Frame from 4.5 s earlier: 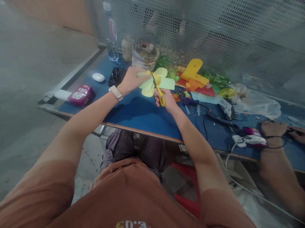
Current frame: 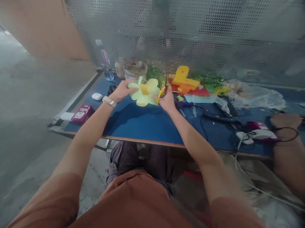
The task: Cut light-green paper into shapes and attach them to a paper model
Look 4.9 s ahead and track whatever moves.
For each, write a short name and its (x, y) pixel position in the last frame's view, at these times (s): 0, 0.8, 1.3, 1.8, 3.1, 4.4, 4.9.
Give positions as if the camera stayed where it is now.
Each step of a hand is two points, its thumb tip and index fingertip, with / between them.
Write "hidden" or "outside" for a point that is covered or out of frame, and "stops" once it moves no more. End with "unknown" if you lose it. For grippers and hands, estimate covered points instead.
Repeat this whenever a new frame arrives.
scissors with yellow and red handles: (163, 89) (169, 90) (175, 87) (179, 76) (149, 106) (150, 113) (150, 113)
small light-green paper piece: (133, 87) (125, 94) (127, 94) (131, 96) stops
light-green paper offcut: (147, 94) (150, 98) (151, 92) (154, 80) hidden hidden hidden
left hand: (140, 89)/(135, 89) (127, 94)/(125, 92) (129, 96)/(126, 93) (131, 97)/(131, 96) (132, 96)/(133, 96) (129, 96)/(134, 93) (130, 99)/(134, 95)
right hand: (148, 93)/(158, 84) (154, 92)/(161, 89) (156, 85)/(164, 87) (162, 76)/(165, 75) (148, 109)/(149, 107) (173, 90)/(173, 89) (202, 99)/(200, 99)

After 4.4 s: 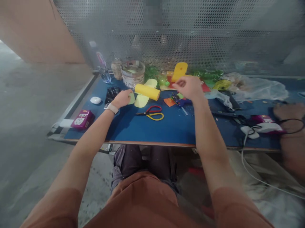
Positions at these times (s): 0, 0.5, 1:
right hand: (172, 89)/(172, 87) (202, 95)/(200, 95) (205, 96)/(203, 91)

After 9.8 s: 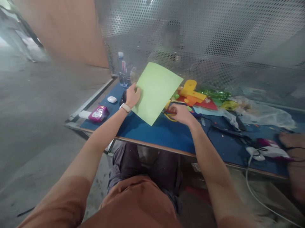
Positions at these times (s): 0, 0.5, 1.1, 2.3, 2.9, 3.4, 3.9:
scissors with yellow and red handles: (169, 113) (196, 101) (187, 100) (195, 108) (188, 107) (188, 104) (196, 102)
large light-green paper sheet: (155, 92) (158, 111) (163, 106) (183, 97) (168, 80) (162, 87) (168, 94)
left hand: (141, 90)/(138, 90) (148, 103)/(145, 102) (152, 100)/(155, 96) (163, 101)/(159, 99) (150, 83)/(149, 82) (156, 95)/(155, 94) (153, 101)/(154, 96)
right hand: (167, 118)/(168, 114) (167, 107)/(171, 105) (177, 98)/(182, 102) (182, 103)/(184, 100) (178, 98)/(182, 100) (178, 96)/(184, 100) (188, 93)/(191, 99)

